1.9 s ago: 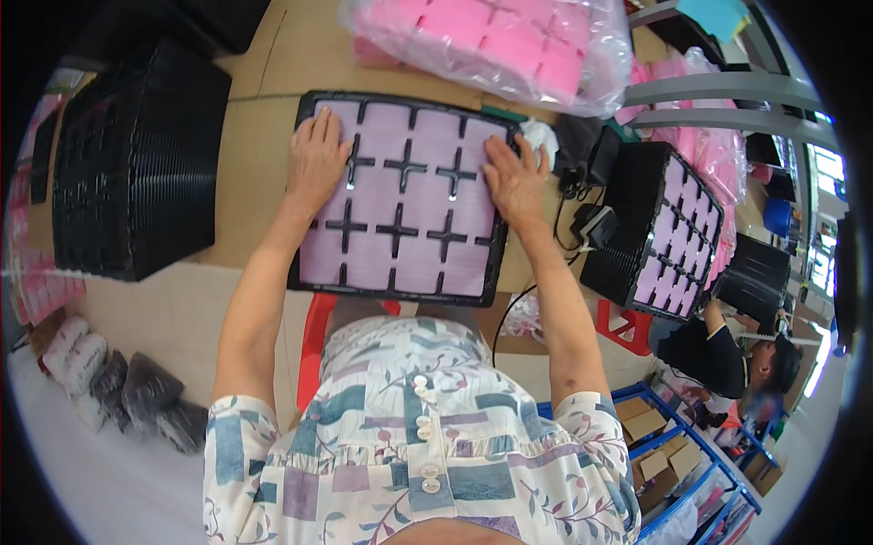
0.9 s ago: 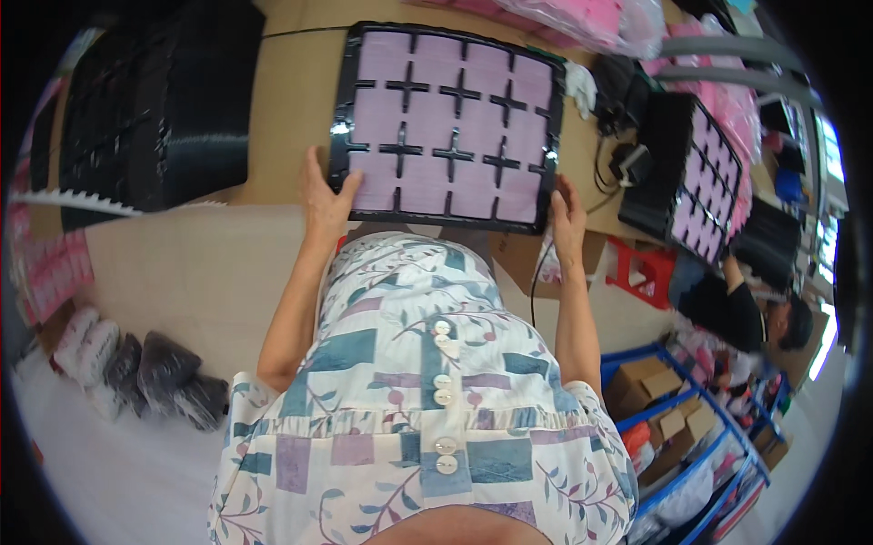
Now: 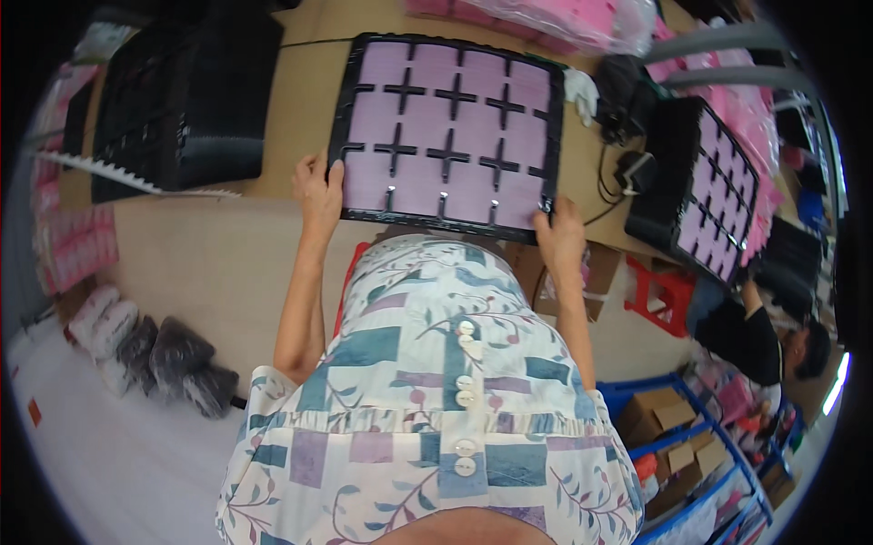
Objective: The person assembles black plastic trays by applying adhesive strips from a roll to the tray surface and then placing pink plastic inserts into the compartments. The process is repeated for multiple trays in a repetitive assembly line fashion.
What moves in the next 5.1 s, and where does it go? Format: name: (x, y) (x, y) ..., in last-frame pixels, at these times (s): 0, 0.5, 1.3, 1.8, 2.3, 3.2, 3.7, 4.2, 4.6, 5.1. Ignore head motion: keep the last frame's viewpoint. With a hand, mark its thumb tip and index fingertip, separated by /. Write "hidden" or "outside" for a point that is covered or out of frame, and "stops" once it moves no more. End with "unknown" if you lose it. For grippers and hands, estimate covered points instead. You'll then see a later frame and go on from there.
black tray lined with pink foam: (450, 134) (454, 133) (615, 189) (685, 178) (677, 167) (721, 204) stops
long white strip of adhesive tabs: (120, 176) (120, 176) hidden hidden hidden (129, 142) (118, 190) (123, 171) (136, 182) (171, 170)
left hand: (338, 164)/(322, 151) (350, 178)/(323, 153) (469, 195)/(464, 167) (596, 166)/(597, 116) (589, 186)/(593, 137) (222, 176)/(210, 168) (261, 169)/(261, 162) (312, 176)/(315, 175) (311, 179)/(313, 179) (277, 207)/(284, 204)
right hand: (537, 213)/(558, 193) (561, 221)/(561, 194) (660, 296)/(670, 285) (714, 265)/(723, 259) (719, 260)/(727, 248) (341, 216)/(340, 216) (317, 203)/(307, 193) (328, 181)/(329, 181) (334, 185)/(334, 182) (346, 185)/(353, 182)

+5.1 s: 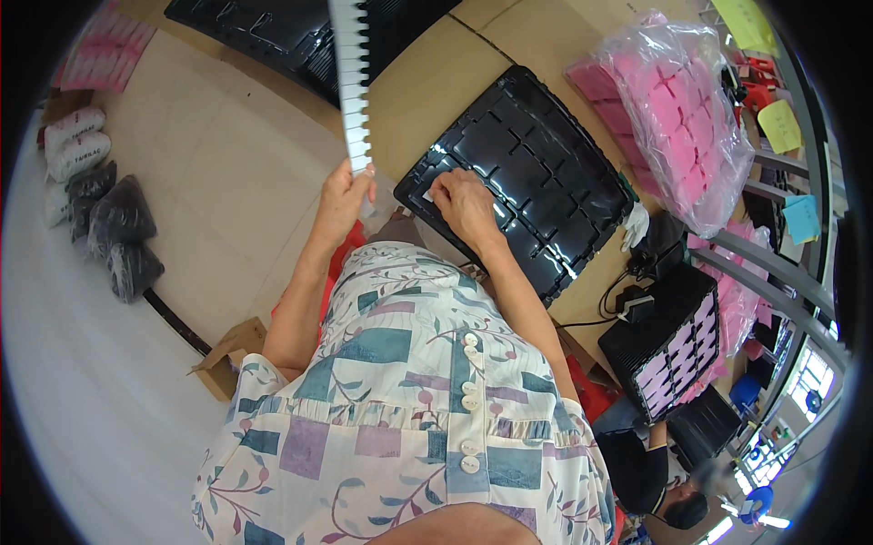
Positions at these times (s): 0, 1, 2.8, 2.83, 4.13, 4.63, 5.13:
long white strip of adhesive tabs: (353, 68) (421, 86) (337, 56) (334, 51) (301, 68) (239, 96) (240, 72)
small white adhesive tab: (428, 195) (447, 210) hidden hidden hidden hidden hidden
left hand: (370, 169)/(374, 170) (431, 190)/(435, 198) (442, 175)/(447, 182) (442, 174)/(447, 180) (430, 176)/(435, 185) (424, 176)/(431, 191) (430, 176)/(437, 188)
right hand: (435, 191)/(441, 192) (457, 209)/(460, 207) (462, 194)/(467, 183) (467, 189)/(470, 176) (530, 119)/(535, 120) (527, 120)/(533, 122) (514, 131)/(521, 132)

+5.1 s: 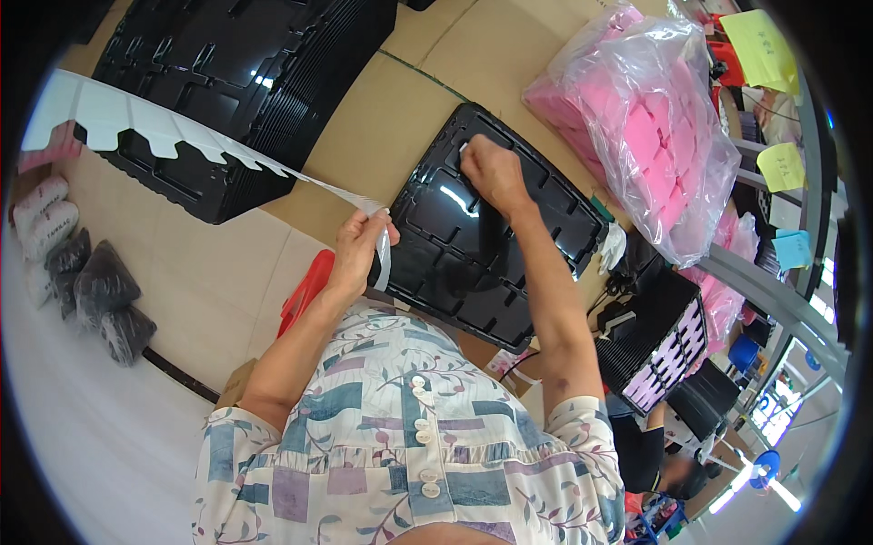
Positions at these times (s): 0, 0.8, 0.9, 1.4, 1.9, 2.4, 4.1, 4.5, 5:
long white strip of adhesive tabs: (191, 134) (295, 70) (285, 71) (245, 132) (202, 197) (211, 191) (359, 89) (355, 101) (286, 145)
small white adhesive tab: hidden hidden hidden (498, 230) (570, 220) (568, 220) hidden hidden hidden
left hand: (381, 212)/(390, 222) (415, 220)/(417, 214) (416, 216)/(419, 211) (405, 232)/(405, 233) (422, 264)/(416, 266) (427, 258)/(423, 257) (460, 249)/(464, 241) (469, 248)/(474, 256) (430, 267)/(431, 268)
right hand: (466, 153)/(474, 153) (419, 211)/(422, 210) (422, 213)/(426, 213) (508, 227)/(502, 230) (574, 219)/(579, 219) (575, 218)/(580, 218) (493, 255)/(489, 251) (477, 271)/(485, 271) (524, 321)/(524, 318)

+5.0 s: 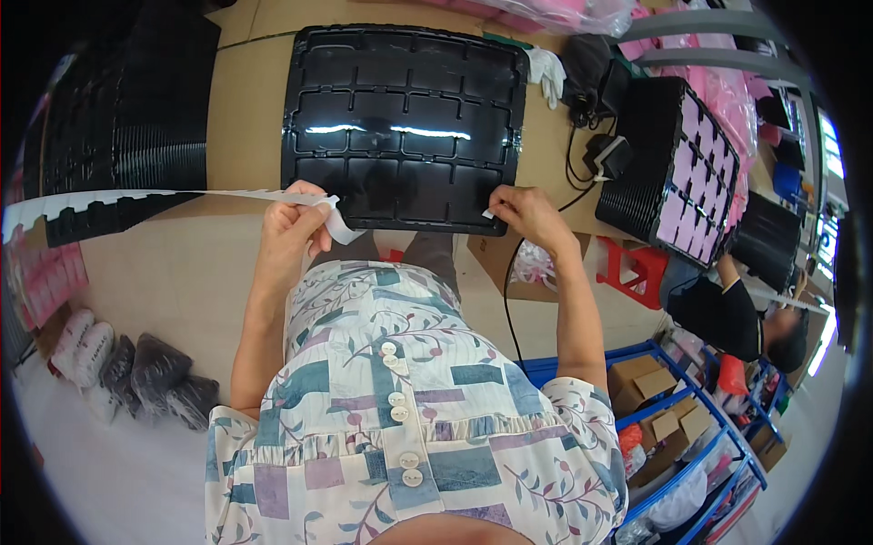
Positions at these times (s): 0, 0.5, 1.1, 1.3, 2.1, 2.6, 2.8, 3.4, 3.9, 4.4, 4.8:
long white strip of adhesive tabs: (130, 195) (171, 203) (165, 110) (173, 131) (168, 203) (196, 186) (220, 139) (218, 147) (218, 169) (217, 170) (190, 262)
left hand: (323, 203)/(326, 203) (361, 254)/(344, 254) (355, 197)/(345, 195) (380, 216)/(383, 213) (372, 236)/(355, 211) (440, 206)/(436, 205) (474, 187)/(470, 182) (475, 187)/(470, 183) (477, 190)/(471, 184) (474, 187)/(468, 183) (457, 214)/(462, 213)
right hand: (498, 207)/(497, 204) (485, 195)/(495, 193) (391, 163)/(381, 171) (367, 184)/(355, 193) (395, 213)/(400, 212) (447, 242)/(445, 242) (475, 218)/(474, 224) (470, 222)/(479, 212) (467, 247)/(473, 203) (470, 250)/(475, 202) (464, 252)/(469, 208)

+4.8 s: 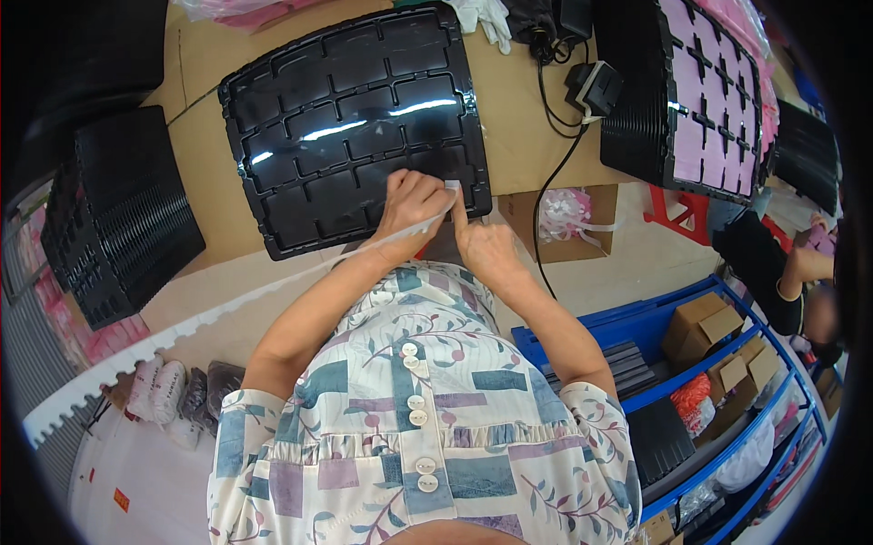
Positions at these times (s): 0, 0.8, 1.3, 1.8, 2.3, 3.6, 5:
long white strip of adhesive tabs: (205, 319) (217, 239) (245, 222) (251, 244) (249, 251) (204, 186) (48, 344)
left hand: (445, 201)/(449, 198) (442, 192)/(438, 191) (445, 172)/(446, 171) (446, 179)/(443, 177) (444, 188)/(442, 159) (375, 214)/(383, 203) outside
right hand: (470, 235)/(461, 188) (488, 214)/(488, 205) (475, 220)/(482, 211) (447, 220)/(447, 232) (459, 218)/(457, 240) (430, 270)/(438, 282) (589, 224)/(594, 221)

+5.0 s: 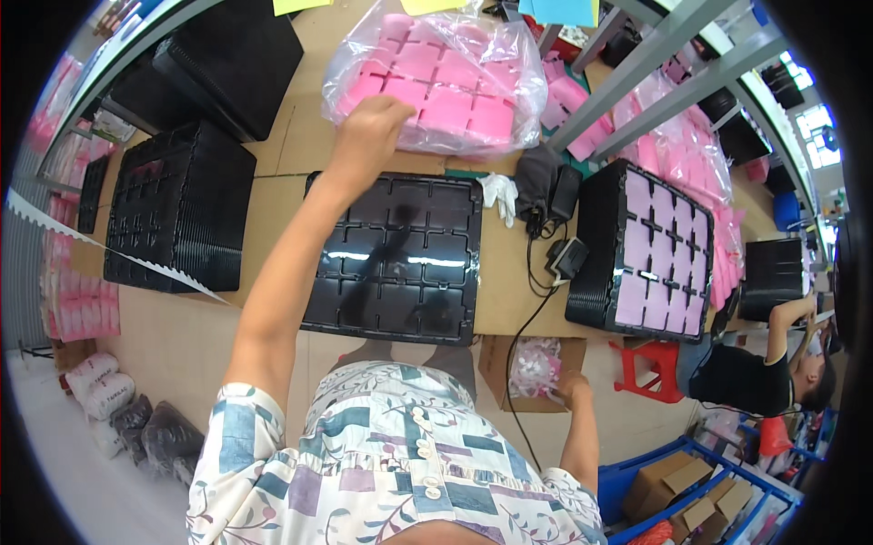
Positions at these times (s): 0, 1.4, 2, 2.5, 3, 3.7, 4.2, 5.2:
pink slotted foam sheet: (436, 82) (418, 100) (413, 139) (390, 178) (394, 249) stops
left hand: (401, 125)/(402, 121) (376, 113)/(394, 112) (321, 185)/(334, 165) (295, 224)/(312, 204) (323, 291)/(324, 289) (317, 293)/(313, 285) (313, 298)/(304, 280) (314, 299)/(313, 294)
right hand: (557, 384)/(562, 382) (468, 153)/(463, 133) (519, 180)/(487, 171) (470, 214)/(441, 203) (463, 300)/(459, 305) (466, 312)/(470, 322) (465, 308)/(473, 318) (467, 315)/(473, 323)

